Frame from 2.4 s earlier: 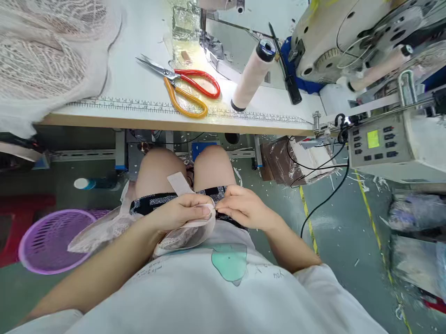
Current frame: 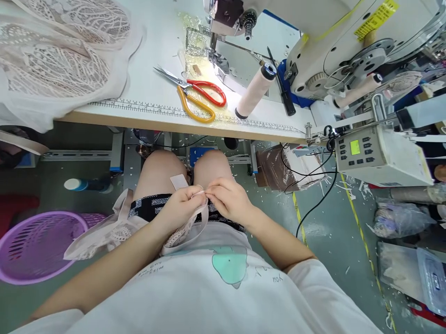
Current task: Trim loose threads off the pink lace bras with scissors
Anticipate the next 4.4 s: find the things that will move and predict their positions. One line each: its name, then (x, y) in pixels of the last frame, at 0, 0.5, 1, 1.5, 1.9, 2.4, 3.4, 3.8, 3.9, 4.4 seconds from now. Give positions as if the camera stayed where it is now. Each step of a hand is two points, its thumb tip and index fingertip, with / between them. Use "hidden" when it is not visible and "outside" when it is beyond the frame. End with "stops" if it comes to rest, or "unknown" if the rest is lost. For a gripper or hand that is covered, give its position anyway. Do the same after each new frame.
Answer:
left hand: (208, 198)/(203, 206) (207, 196)/(201, 208) (199, 190)/(200, 200) (200, 191)/(199, 188) (200, 194)/(203, 193) (204, 194)/(203, 193) (204, 197)/(204, 200) (203, 193)/(202, 192) (203, 193)/(203, 191) (204, 195)/(204, 196)
right hand: (209, 196)/(206, 196) (216, 187)/(216, 192) (270, 177)/(267, 177) (236, 194)/(235, 196) (201, 192)/(202, 193) (204, 188)/(203, 183) (212, 182)/(213, 189) (203, 207)/(205, 214) (204, 207)/(206, 213) (205, 192)/(205, 192)

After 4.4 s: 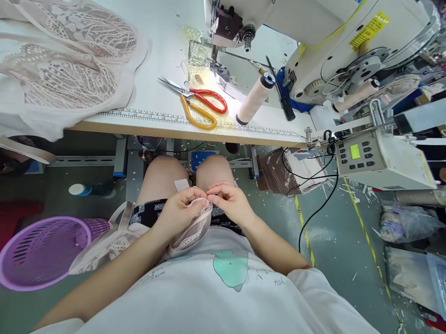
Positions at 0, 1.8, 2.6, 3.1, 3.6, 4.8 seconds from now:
left hand: (207, 200)/(207, 201) (199, 205)/(201, 204) (202, 199)/(203, 198) (206, 200)/(203, 194) (205, 199)/(202, 193) (216, 211)/(216, 205)
right hand: (208, 197)/(207, 196) (253, 169)/(249, 170) (274, 169)/(271, 170) (210, 207)/(206, 210) (212, 206)/(210, 211) (262, 168)/(259, 171)

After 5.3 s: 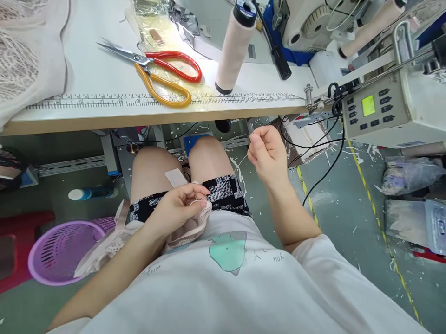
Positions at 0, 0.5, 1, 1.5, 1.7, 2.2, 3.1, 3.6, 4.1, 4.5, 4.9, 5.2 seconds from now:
pink lace bra: (185, 231) (186, 231) (186, 230) (187, 231) (187, 231) (186, 232) (176, 232) (177, 232) (179, 232) stops
left hand: (208, 204)/(209, 195) (207, 206)/(209, 198) (209, 205)/(212, 202) (211, 207)/(209, 210) (211, 208)/(209, 212) (208, 203)/(205, 208) (191, 191)/(188, 198) (195, 194)/(192, 199) (195, 194)/(194, 199) (196, 195)/(194, 199) stops
right hand: (254, 136)/(253, 143) (253, 132)/(253, 139) (251, 132)/(251, 139) (255, 132)/(254, 139) (255, 132)/(254, 138) (264, 129)/(264, 136) (202, 208)/(202, 213) (203, 206)/(203, 209) (203, 207)/(202, 207) (201, 207)/(201, 207) (202, 208)/(200, 208) (201, 204)/(202, 207)

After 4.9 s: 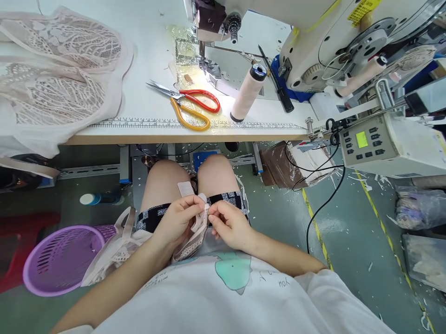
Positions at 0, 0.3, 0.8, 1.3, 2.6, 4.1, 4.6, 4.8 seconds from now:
left hand: (207, 206)/(204, 210) (209, 206)/(203, 212) (211, 211)/(208, 215) (210, 211)/(207, 216) (212, 212)/(208, 216) (213, 215)/(210, 219) (210, 217)/(207, 221) (207, 212)/(204, 215)
right hand: (211, 219)/(209, 219) (210, 215)/(211, 218) (210, 204)/(213, 200) (209, 201)/(210, 205) (277, 170)/(269, 168) (218, 209)/(220, 212) (212, 201)/(215, 205) (213, 214)/(215, 219)

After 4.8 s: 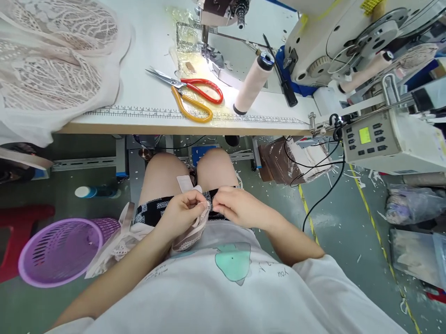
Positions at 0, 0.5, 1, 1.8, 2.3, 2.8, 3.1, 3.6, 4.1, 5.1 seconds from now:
pink lace bra: (188, 236) (192, 237) (189, 235) (192, 236) (186, 235) (170, 222) (156, 206) (153, 201) (141, 209) (142, 219)
red and yellow handled scissors: (185, 90) (185, 90) (185, 90) (185, 90) (185, 90) (185, 90) (185, 90) (185, 97) (195, 153) (212, 182)
left hand: (209, 205)/(206, 209) (212, 209)/(209, 214) (213, 205)/(208, 207) (211, 206)/(209, 210) (202, 205)/(200, 208) (184, 186)/(184, 188) (179, 162)/(181, 163) (170, 158)/(174, 162) (163, 162)/(165, 167) (166, 192)/(165, 188)
right hand: (214, 207)/(217, 212) (211, 200)/(213, 203) (212, 214)/(216, 218) (207, 202)/(210, 203) (219, 163)/(222, 171) unknown

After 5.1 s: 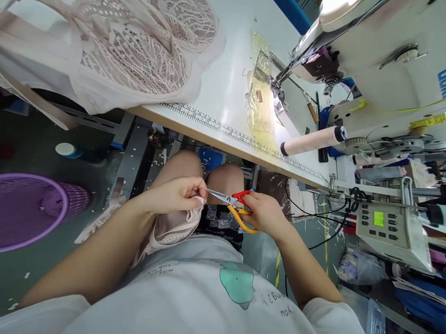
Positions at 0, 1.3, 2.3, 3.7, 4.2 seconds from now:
red and yellow handled scissors: (234, 203) (233, 207) (234, 207) (234, 207) (247, 191)
right hand: (242, 211)/(244, 208) (231, 223)/(241, 207) (233, 222)/(242, 207) (233, 219)/(242, 207) (240, 211)/(256, 202)

